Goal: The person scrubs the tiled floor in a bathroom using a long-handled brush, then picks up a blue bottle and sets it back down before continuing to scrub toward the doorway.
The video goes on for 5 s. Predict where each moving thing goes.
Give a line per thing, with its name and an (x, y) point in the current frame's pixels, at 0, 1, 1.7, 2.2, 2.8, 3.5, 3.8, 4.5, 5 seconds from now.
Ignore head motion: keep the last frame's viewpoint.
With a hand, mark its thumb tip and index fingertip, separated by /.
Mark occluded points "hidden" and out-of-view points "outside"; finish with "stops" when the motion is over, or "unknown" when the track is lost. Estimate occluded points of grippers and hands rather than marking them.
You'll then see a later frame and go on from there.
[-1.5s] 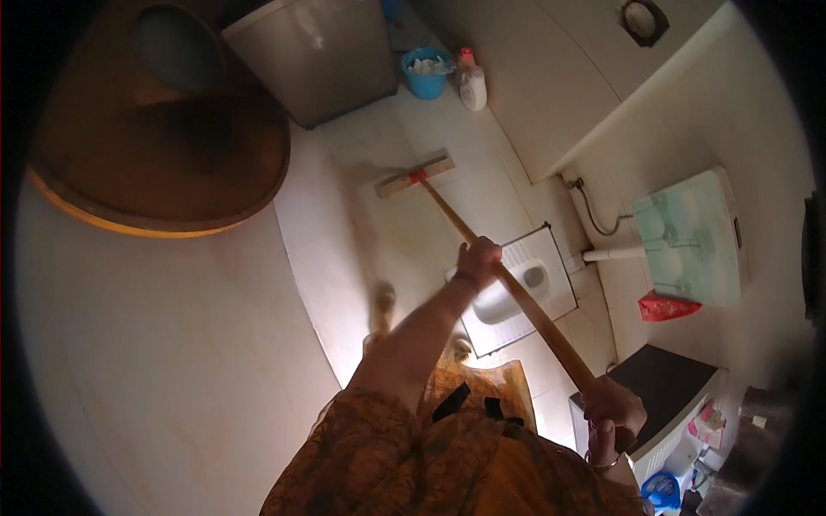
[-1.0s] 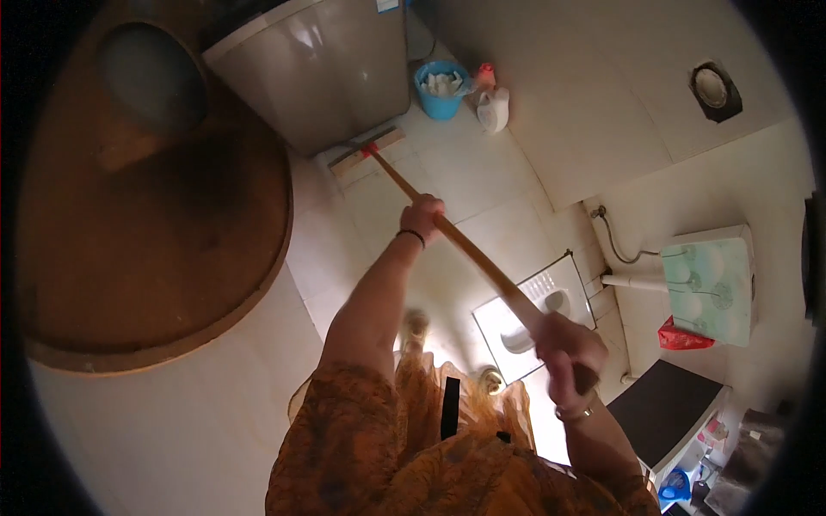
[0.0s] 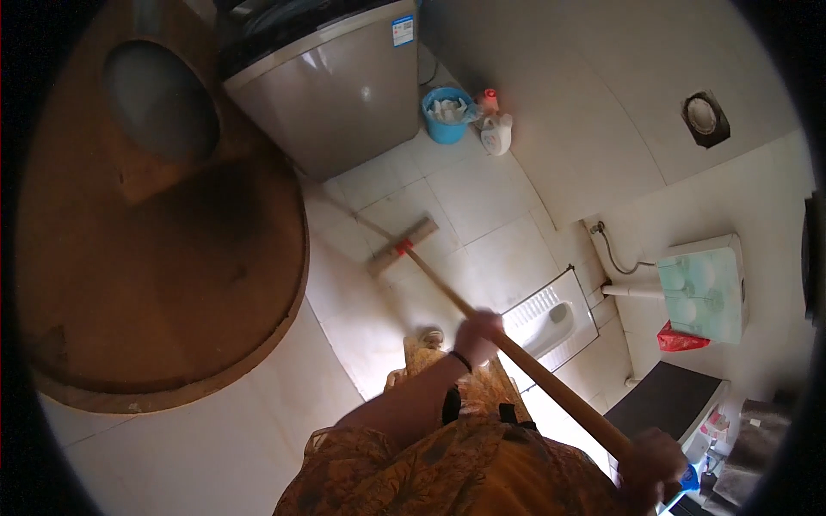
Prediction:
long-handled wooden floor brush: (462, 306) (587, 407) (568, 441) (541, 325) (434, 217) (463, 140) (469, 134) (429, 151) (452, 105)
left hand: (498, 334)/(494, 333) (547, 404)/(542, 403) (542, 427)/(541, 421) (544, 320)/(548, 317) (480, 213)/(480, 208) (503, 119)/(495, 117) (507, 112)/(501, 108) (474, 117)/(462, 125) (486, 74)/(477, 77)
right hand: (643, 465)/(635, 463) outside outside (698, 433)/(687, 440) (712, 201)/(704, 224) outside/(636, 2) outside outside outside

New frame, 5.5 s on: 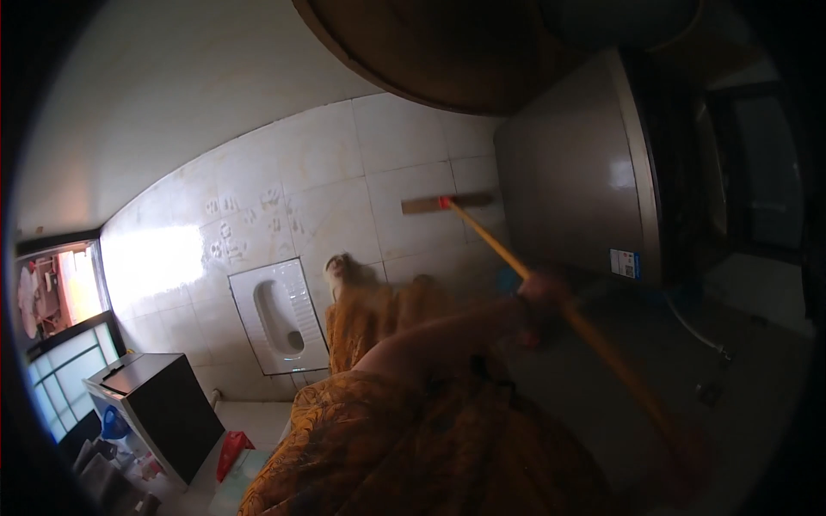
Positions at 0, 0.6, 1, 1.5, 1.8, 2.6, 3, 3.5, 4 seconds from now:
long-handled wooden floor brush: (520, 268) (498, 237) (464, 227) (372, 254) (254, 234) (213, 255) (215, 257) (214, 282) (216, 262)
left hand: (552, 302)/(551, 297) (531, 276)/(531, 270) (506, 265)/(505, 258) (459, 282)/(458, 272) (341, 232)/(335, 228) (302, 240)/(298, 236) (299, 237)/(298, 232) (302, 271)/(300, 263) (291, 270)/(287, 269)
right hand: (718, 470)/(700, 475) (680, 428)/(677, 426) (684, 412)/(692, 413) unknown

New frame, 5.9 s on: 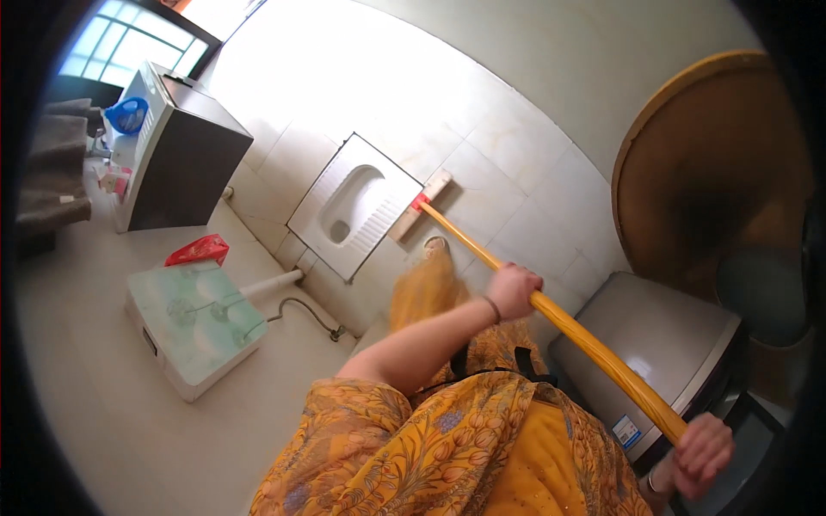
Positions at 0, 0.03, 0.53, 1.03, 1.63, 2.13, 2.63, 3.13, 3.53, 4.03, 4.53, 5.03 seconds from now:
long-handled wooden floor brush: (492, 262) (498, 266) (453, 196) (373, 134) (446, 175) (413, 128) (432, 191) (380, 282) (466, 216) (471, 241) (529, 130) (437, 52)
left hand: (532, 299)/(532, 295) (535, 301)/(535, 296) (516, 245)/(516, 241) (440, 173)/(437, 171) (519, 226)/(518, 222) (481, 167)/(482, 164) (502, 235)/(494, 228) (430, 291)/(425, 290) (517, 222)/(515, 222) (511, 225)/(509, 228) (573, 160)/(568, 147) (498, 115)/(491, 110)
right hand: (697, 476)/(700, 473) (704, 477)/(704, 476) (741, 415)/(727, 432) (607, 266)/(619, 295) unknown

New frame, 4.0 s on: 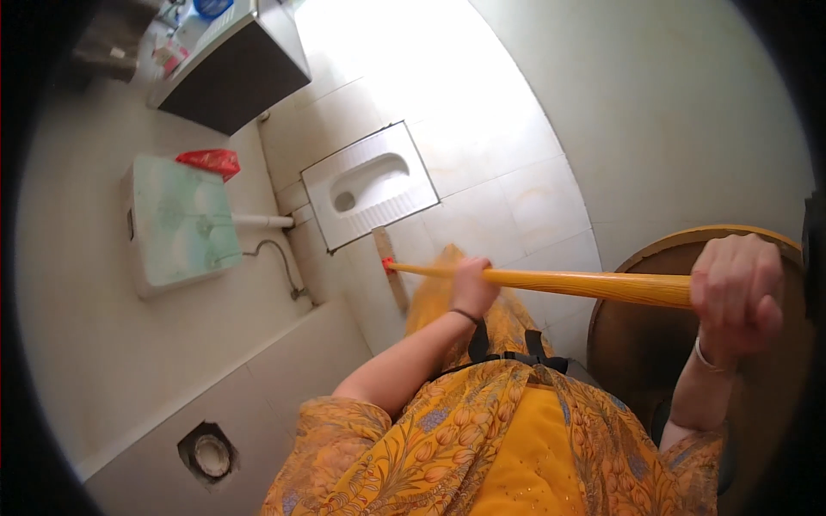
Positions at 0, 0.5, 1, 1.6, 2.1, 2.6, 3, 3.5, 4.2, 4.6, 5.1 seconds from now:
long-handled wooden floor brush: (448, 272) (550, 200) (506, 92) (492, 59) (529, 83) (540, 39) (570, 58) (617, 76) (660, 125) (651, 85) (563, 33)
left hand: (493, 272)/(491, 273) (578, 243)/(579, 229) (531, 171)/(527, 164) (523, 150)/(520, 144) (552, 185)/(554, 179) (559, 127)/(557, 121) (581, 151)/(580, 144) (619, 172)/(616, 163) (647, 224)/(645, 217) (640, 172)/(635, 162) (540, 98)/(542, 91)
right hand: (765, 318)/(752, 326) (768, 402)/(755, 409) (702, 244)/(699, 276) (685, 103)/(690, 155) unknown

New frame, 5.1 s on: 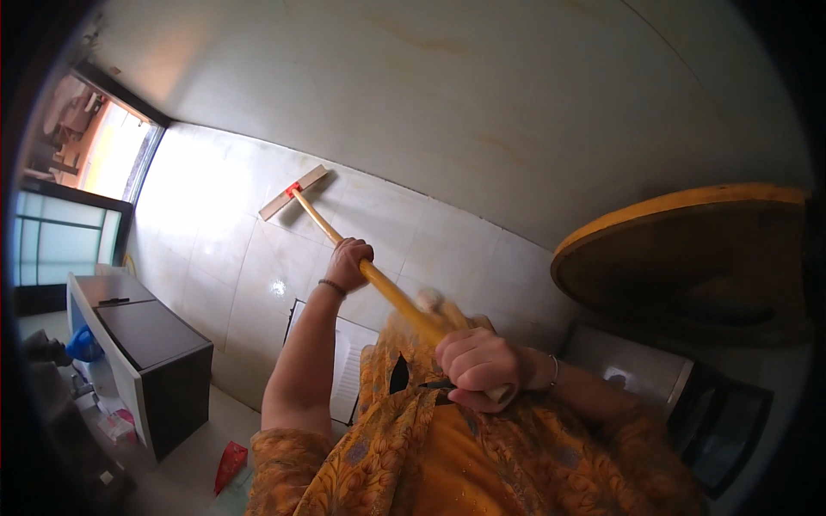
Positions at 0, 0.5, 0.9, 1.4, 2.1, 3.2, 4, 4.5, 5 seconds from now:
long-handled wooden floor brush: (334, 236) (471, 313) (517, 362) (480, 343) (508, 413) (468, 385) (538, 399) (407, 327) (596, 351)
left hand: (375, 268)/(371, 263) (497, 349)/(496, 342) (538, 390)/(539, 382) (513, 359)/(508, 351) (524, 440)/(526, 428) (505, 402)/(500, 395) (574, 441)/(575, 430) (450, 337)/(447, 333) (624, 383)/(624, 377)
right hand: (458, 393)/(480, 389) (563, 513)/(575, 507) outside outside outside outside (689, 495)/(694, 493) (598, 418)/(592, 426) (738, 441)/(728, 447)

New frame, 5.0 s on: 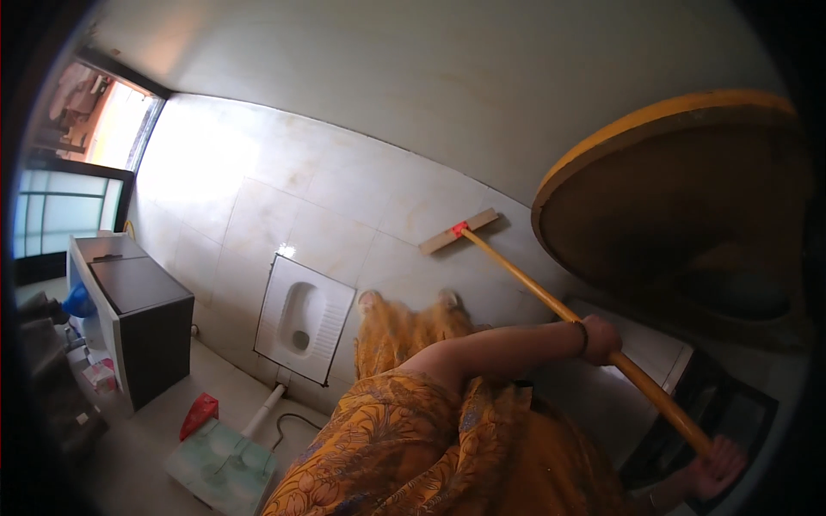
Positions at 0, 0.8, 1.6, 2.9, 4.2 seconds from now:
long-handled wooden floor brush: (568, 315) (434, 202) (286, 123) (213, 86) (131, 254)
left hand: (603, 360)/(605, 353) (487, 233)/(487, 229) (372, 139)/(371, 137) (284, 96)/(279, 94) (181, 231)/(177, 239)
right hand: (737, 458)/(724, 464) (686, 298)/(672, 323) outside (219, 22)/(228, 16) (110, 208)/(108, 191)

